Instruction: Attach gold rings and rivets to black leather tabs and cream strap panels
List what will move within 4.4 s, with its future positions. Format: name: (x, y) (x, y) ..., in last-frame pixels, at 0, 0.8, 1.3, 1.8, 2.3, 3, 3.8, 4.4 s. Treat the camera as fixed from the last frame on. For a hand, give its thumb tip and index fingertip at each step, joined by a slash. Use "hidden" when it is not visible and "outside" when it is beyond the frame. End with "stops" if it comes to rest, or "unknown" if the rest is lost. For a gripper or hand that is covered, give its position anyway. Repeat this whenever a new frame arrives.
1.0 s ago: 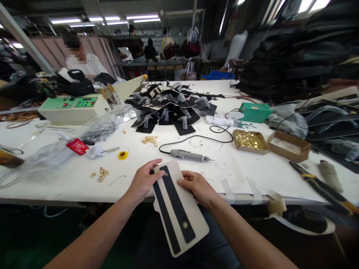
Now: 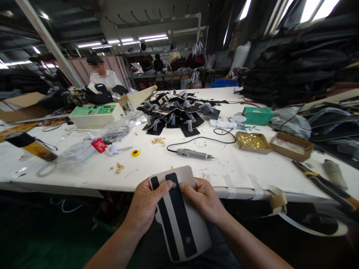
cream and black panel with straps: (181, 214) (180, 205) (180, 208) (179, 212) (172, 216) (173, 212) (158, 179) (166, 199)
left hand: (171, 179)/(171, 176) (174, 186)/(174, 179) (174, 185)/(173, 181) (178, 190)/(180, 188) (170, 192)/(173, 194) (164, 186)/(166, 185) (155, 168)/(156, 170) (164, 183)/(166, 182)
right hand: (179, 183)/(185, 196) (181, 185)/(190, 197) (184, 183)/(183, 175) (182, 193)/(177, 189) (175, 194)/(175, 198) (199, 178)/(198, 180) (160, 165)/(156, 167) (171, 179)/(166, 181)

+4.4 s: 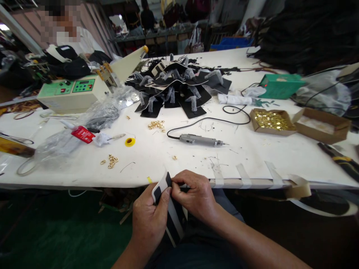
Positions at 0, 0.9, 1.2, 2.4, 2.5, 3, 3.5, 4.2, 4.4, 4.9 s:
cream and black panel with straps: (173, 211) (177, 213) (177, 218) (163, 209) (162, 208) (165, 201) (164, 198) (167, 227) (169, 245) (174, 251)
small gold ring fitting: (174, 158) (174, 158) (174, 158) (174, 158) (174, 158) (176, 158) (174, 157) (169, 193) (170, 217) (173, 226)
left hand: (169, 189)/(171, 185) (173, 191)/(172, 189) (174, 196)/(175, 188) (153, 182)/(155, 182) (153, 182)/(156, 182) (162, 173)/(165, 176) (164, 178)/(168, 182) (154, 233)/(164, 224) (156, 248)/(165, 238) (163, 251)/(172, 242)
right hand: (177, 182)/(171, 186) (179, 187)/(176, 188) (181, 190)/(177, 194) (183, 163)/(179, 162) (182, 158)/(179, 157) (178, 158)/(174, 157) (175, 157)/(173, 157) (168, 196)/(166, 194) (168, 224)/(166, 224) (173, 231)/(171, 232)

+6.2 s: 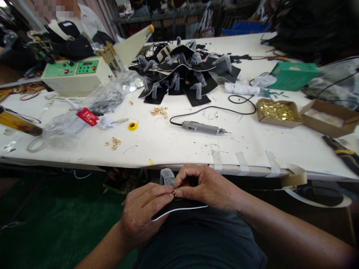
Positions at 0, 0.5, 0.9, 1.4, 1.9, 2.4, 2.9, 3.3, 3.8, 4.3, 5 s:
cream and black panel with straps: (176, 204) (179, 191) (183, 177) (184, 171) (182, 181) (188, 183) (205, 182) (209, 195) (211, 199) (208, 197) (203, 185)
small gold ring fitting: (174, 193) hidden hidden hidden hidden hidden (206, 171) (208, 181) (209, 182) (208, 184) (205, 168)
left hand: (171, 202)/(176, 198) (171, 182)/(174, 178) (182, 152)/(180, 153) (182, 145)/(179, 146) (182, 154)/(179, 154) (185, 157)/(181, 157) (192, 182)/(202, 177) (201, 192)/(208, 187) (196, 192)/(203, 190) (200, 193)/(204, 188) (193, 177)/(195, 174)
right hand: (175, 194)/(177, 191) (182, 190)/(177, 179) (183, 148)/(187, 157) (183, 142)/(183, 149) (183, 154)/(184, 155) (191, 156)/(185, 156) (223, 197)/(203, 169) (210, 183)/(205, 184) (211, 183)/(207, 183) (209, 188)/(206, 188) (214, 170)/(202, 173)

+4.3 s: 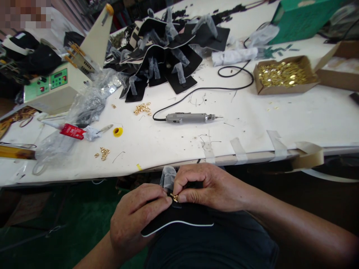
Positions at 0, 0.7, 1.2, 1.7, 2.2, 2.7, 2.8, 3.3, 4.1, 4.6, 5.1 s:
cream and black panel with straps: (176, 214) (174, 197) (169, 204) (177, 210) (183, 215) (185, 216) (185, 215) (183, 209) (186, 210) (188, 212) (181, 201)
small gold ring fitting: (175, 198) (171, 179) hidden hidden hidden hidden hidden hidden hidden hidden (195, 151)
left hand: (167, 210)/(172, 202) (166, 186)/(168, 183) (164, 165)/(161, 159) (175, 170)/(169, 161) (178, 173)/(172, 170) (177, 168)/(173, 165) (177, 167)/(173, 164) (175, 167)/(171, 163) (178, 167)/(174, 163) (181, 167)/(175, 166) (174, 166)/(170, 163)
right hand: (177, 203)/(176, 201) (180, 180)/(171, 184) (165, 157)/(167, 166) (175, 168)/(178, 170) (184, 173)/(188, 175) (182, 171)/(180, 170) (182, 170)/(181, 170) (179, 167)/(175, 166) (192, 146)/(178, 160) (184, 169)/(175, 168) (197, 152)/(196, 154)

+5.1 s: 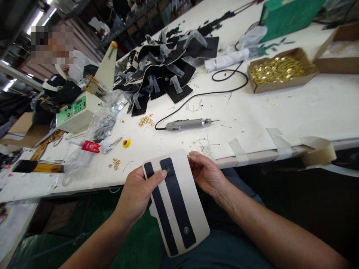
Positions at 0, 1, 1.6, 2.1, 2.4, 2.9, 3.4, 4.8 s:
cream and black panel with straps: (176, 203) (173, 199) (173, 193) (171, 186) (170, 186) (175, 188) (178, 194) (175, 198)
small gold ring fitting: (188, 156) (175, 172) (174, 173) (176, 176) (176, 177) (179, 178) (178, 178) (186, 155)
left hand: (168, 170)/(167, 169) (169, 174)/(171, 170) (169, 176)/(170, 174) (167, 180)/(169, 175) (167, 181)/(169, 178) (169, 185)/(175, 177) (171, 187)/(177, 180) (160, 174)/(162, 171)
right hand: (190, 157)/(190, 158) (177, 173)/(174, 172) (177, 174)/(175, 178) (178, 177)/(178, 182) (179, 177)/(180, 183) (182, 178)/(181, 183) (181, 178)/(181, 185) (185, 156)/(187, 159)

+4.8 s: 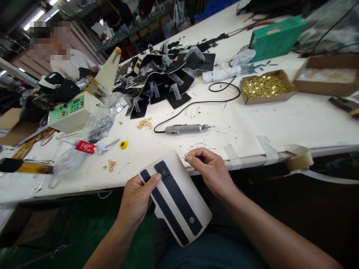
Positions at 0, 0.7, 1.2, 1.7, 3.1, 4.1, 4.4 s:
cream and black panel with straps: (175, 197) (166, 187) (164, 232) (168, 228) (164, 213) (167, 213) (170, 212)
small gold ring fitting: (186, 156) (182, 169) (169, 209) (168, 211) (158, 202) hidden hidden
left hand: (161, 174)/(162, 171) (163, 187)/(163, 182) (154, 225)/(163, 219) (156, 221)/(165, 214) (155, 208)/(161, 206) (162, 182)/(165, 181) (163, 177)/(166, 175)
right hand: (186, 157)/(187, 160) (184, 168)/(185, 170) (170, 215)/(170, 212) (174, 210)/(170, 216) (176, 221)/(162, 208) (167, 182)/(166, 181) (169, 177)/(167, 178)

